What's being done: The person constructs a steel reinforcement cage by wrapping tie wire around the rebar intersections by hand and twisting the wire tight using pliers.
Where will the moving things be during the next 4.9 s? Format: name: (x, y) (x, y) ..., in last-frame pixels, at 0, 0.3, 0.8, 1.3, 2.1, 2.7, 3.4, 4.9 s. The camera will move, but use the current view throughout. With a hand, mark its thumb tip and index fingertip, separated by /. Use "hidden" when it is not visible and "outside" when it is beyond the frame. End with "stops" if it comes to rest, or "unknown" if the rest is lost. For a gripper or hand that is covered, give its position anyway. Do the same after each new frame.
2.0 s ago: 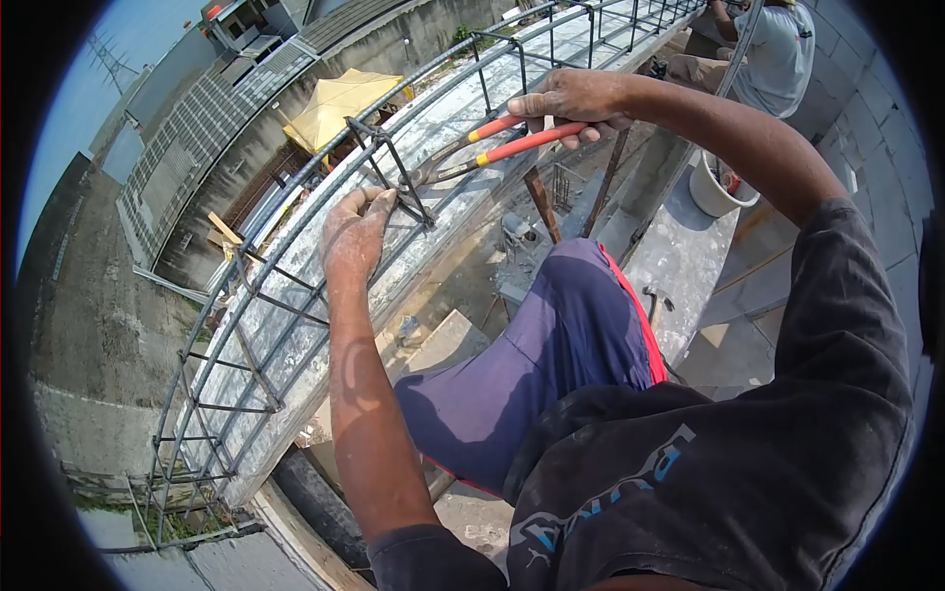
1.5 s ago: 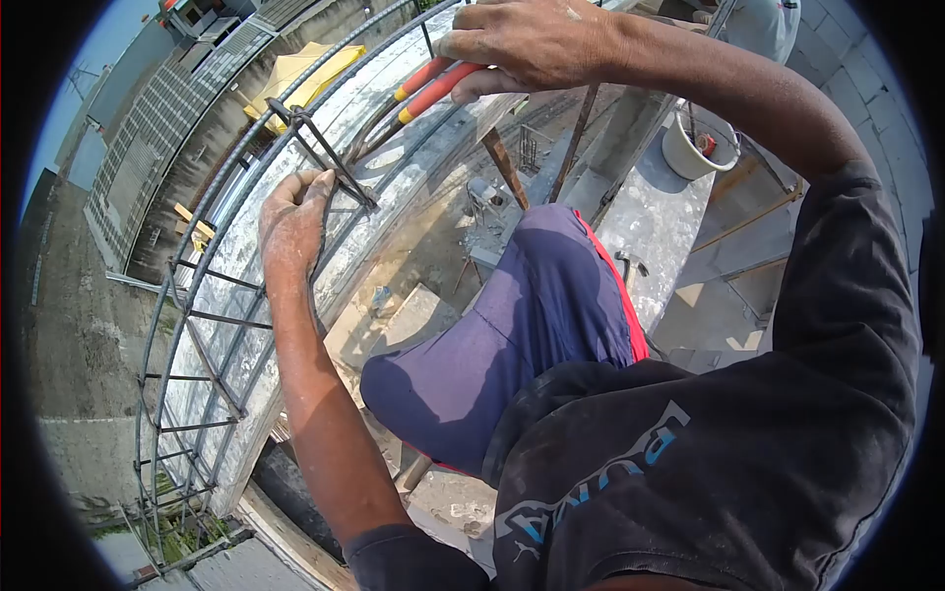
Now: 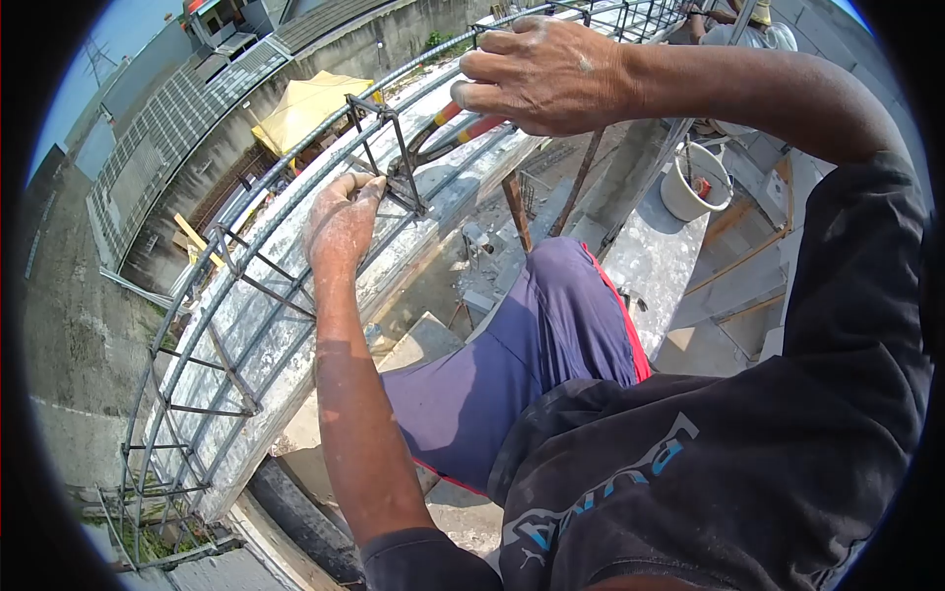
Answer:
red-handled pliers: (449, 130) (443, 122) (463, 131) (477, 127) (464, 122) (478, 131) (690, 216) (652, 273)
right hand: (514, 105)/(472, 85) (507, 90)/(464, 73) (532, 92)/(496, 69) (543, 89)/(520, 71) (538, 112)/(552, 102) (542, 95)/(552, 89) (710, 242)/(703, 246) (591, 341)/(592, 334)

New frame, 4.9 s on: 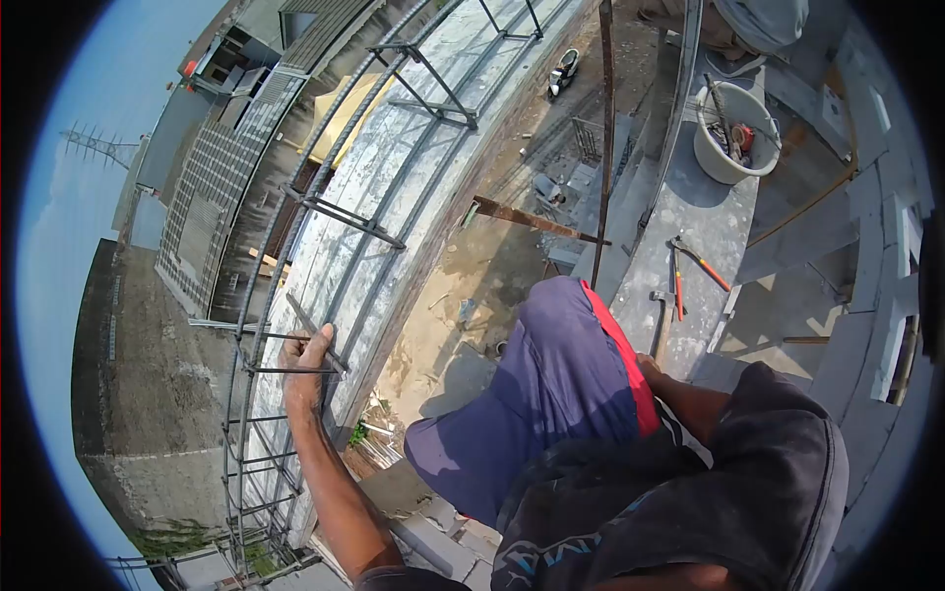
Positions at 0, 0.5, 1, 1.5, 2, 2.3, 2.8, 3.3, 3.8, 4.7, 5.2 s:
length of thin tie wire: hidden hidden (574, 321) (548, 429) (536, 525) (572, 498) (591, 419) (591, 433) (568, 404) (605, 398) (535, 246)
left hand: (324, 333)/(318, 346) (309, 343)/(305, 345) (512, 364)/(503, 324) (367, 381)/(380, 350) (466, 375)/(483, 366) (535, 301)/(554, 286) (483, 263)/(496, 236) (501, 267)/(512, 242) (430, 320)/(440, 284) (427, 272)/(435, 247) (484, 221)/(498, 190)
right hand: (621, 360)/(624, 350) (654, 308)/(656, 314) (588, 319)/(590, 307) (680, 392)/(690, 378) (705, 361)/(710, 341) (609, 416)/(596, 404) (640, 447)/(624, 430) (628, 456)/(612, 439) (598, 441)/(631, 387) (703, 465)/(720, 448) (559, 266)/(553, 244)

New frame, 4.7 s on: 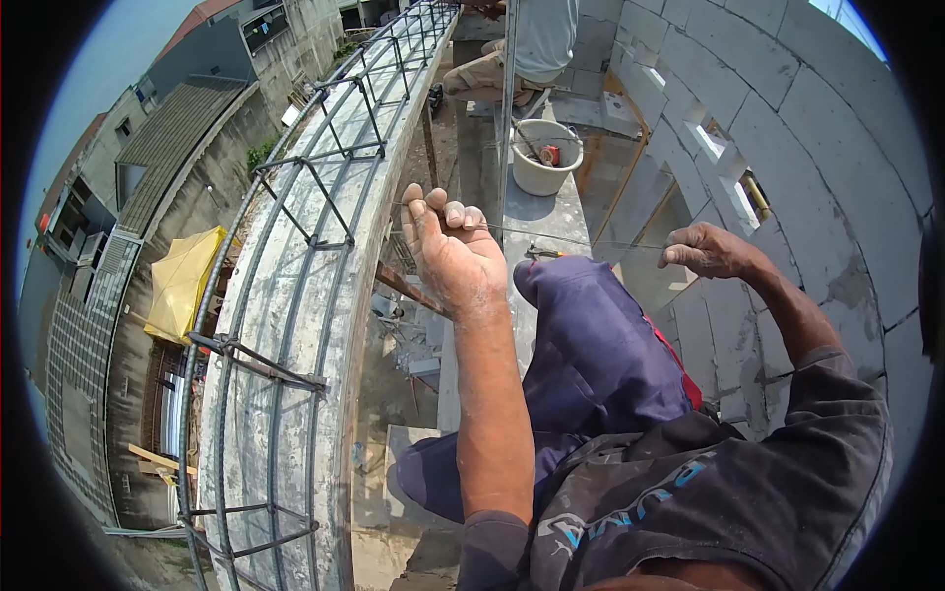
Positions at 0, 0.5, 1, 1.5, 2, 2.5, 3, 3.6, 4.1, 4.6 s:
length of thin tie wire: (573, 241) (470, 187) (432, 142) (412, 128) (406, 140) (387, 141) (381, 149) stops
left hand: (411, 205)/(411, 188) (438, 169)/(435, 159) (369, 146)/(365, 140) (367, 152)/(367, 139) (366, 159)/(365, 144) (377, 171)/(366, 143) (365, 168)/(354, 153) (357, 183)/(349, 189) (360, 178)/(356, 184) (357, 178)/(344, 184)
right hand: (664, 260)/(665, 265) (491, 195)/(476, 193) (456, 138)/(447, 140) (442, 109)/(429, 117) (428, 125)/(418, 133) (415, 137)/(387, 132) (408, 152)/(380, 142) (413, 138)/(384, 139) (417, 135)/(390, 135) (418, 136)/(393, 134)

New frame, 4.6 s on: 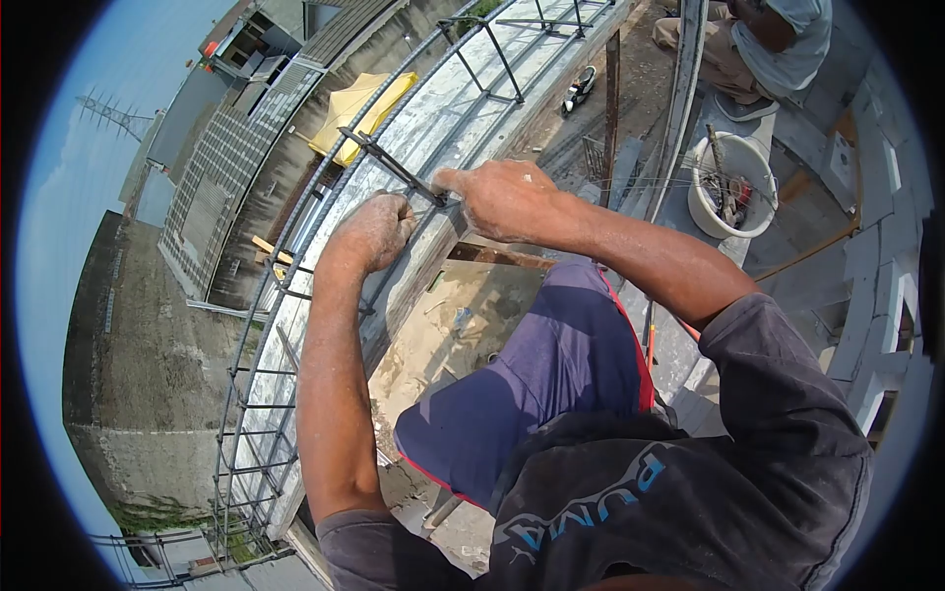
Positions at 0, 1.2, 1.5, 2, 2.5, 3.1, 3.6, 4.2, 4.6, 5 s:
length of thin tie wire: (434, 197) (435, 192) (432, 188) (438, 182) (441, 184) (441, 180) (442, 185) (452, 178) stops
left hand: (408, 224)/(398, 222) (406, 189)/(398, 182) (418, 179)/(408, 164) (423, 193)/(414, 166) (447, 209)/(419, 163) (443, 208)/(426, 171) (441, 212)/(431, 192) stops
right hand: (477, 206)/(452, 187) (468, 191)/(435, 183) (463, 184)/(436, 178) (468, 187)/(449, 172) (473, 194)/(456, 181) (476, 193)/(458, 182) (466, 187)/(471, 180) (455, 171)/(459, 169) (459, 188)/(445, 176) (458, 193)/(455, 179)

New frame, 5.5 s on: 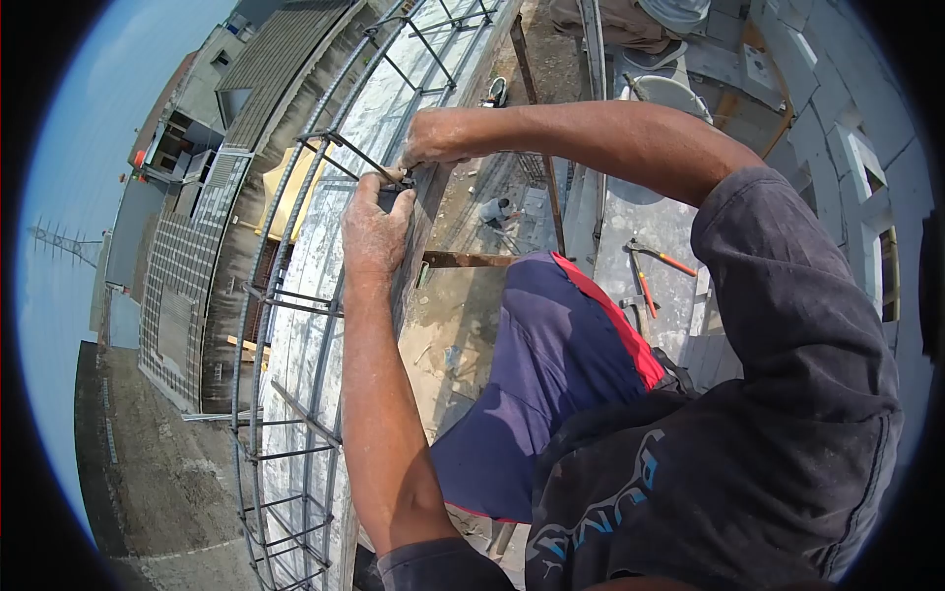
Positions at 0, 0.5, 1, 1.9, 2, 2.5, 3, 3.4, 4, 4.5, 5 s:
red-handled pliers: (651, 266) (651, 266) (651, 266) (650, 268) (650, 265) (620, 240) (443, 218) (376, 207) (458, 182) (409, 75) (395, 88)
length of thin tie wire: (409, 168) (404, 172) (412, 172) (460, 145) (460, 145) (460, 145) (460, 145) (460, 145) (432, 183) (429, 169) (415, 177)
left hand: (409, 193)/(392, 178) (408, 194)/(386, 177) (406, 193)/(386, 178) (405, 193)/(389, 174) (407, 194)/(391, 176) (404, 197)/(394, 175) (398, 201)/(402, 181) (388, 194)/(388, 167) (396, 200)/(393, 176) (415, 200)/(387, 171) (412, 197)/(388, 169)
right hand: (415, 175)/(419, 166) (426, 157)/(406, 153) (414, 177)/(434, 171) (638, 278)/(662, 257) (637, 278)/(654, 259) (620, 251)/(625, 246) (435, 213)/(430, 227) (379, 198)/(374, 205) (436, 203)/(462, 202) (448, 77)/(423, 87) (436, 73)/(425, 91)

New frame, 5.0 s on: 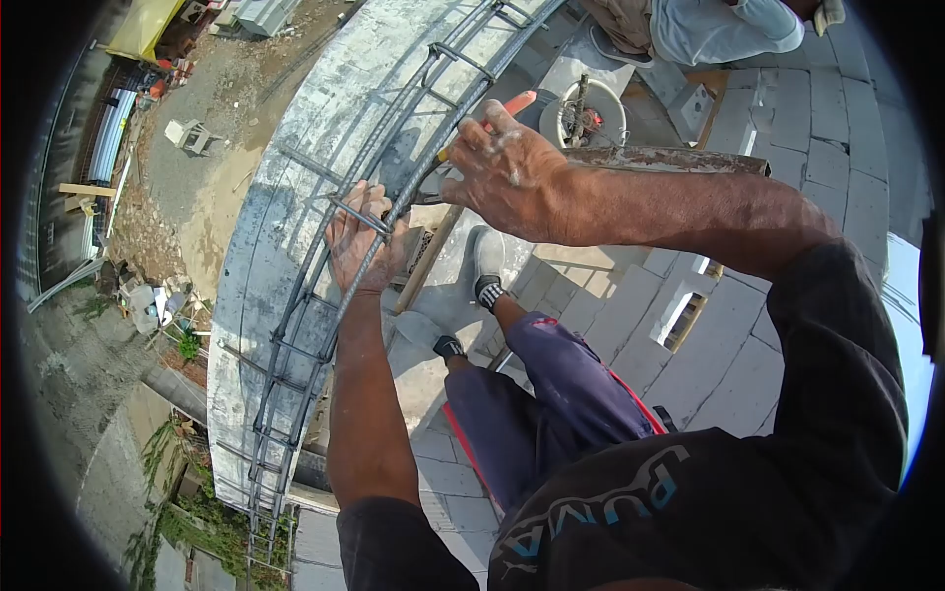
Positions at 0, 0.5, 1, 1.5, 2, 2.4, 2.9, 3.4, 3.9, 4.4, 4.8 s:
red-handled pliers: (447, 171) (462, 184) (467, 166) (473, 204) (465, 193) (465, 190) (467, 183) (467, 189) (461, 183) (470, 205) (473, 200)
length of thin tie wire: (403, 204) (402, 207) (413, 199) (408, 204) (407, 202) (404, 203) (409, 204) (416, 202) (440, 182) (418, 198) (410, 199)
left hand: (398, 224)/(381, 189) (402, 221)/(379, 188) (400, 220)/(374, 185) (396, 219)/(378, 191) (394, 223)/(378, 190) (393, 220)/(379, 191) (395, 224)/(380, 190) (398, 223)/(383, 191) (389, 224)/(380, 213) (396, 223)/(379, 194) (402, 238)/(367, 220)
right hand: (496, 198)/(472, 190) (497, 179)/(480, 155) (493, 151)/(491, 141) (504, 224)/(499, 181) (489, 205)/(530, 195) (504, 207)/(505, 166) (478, 180)/(517, 184) (504, 216)/(505, 177) (460, 174)/(509, 178) (476, 223)/(510, 219) (496, 219)/(510, 207)

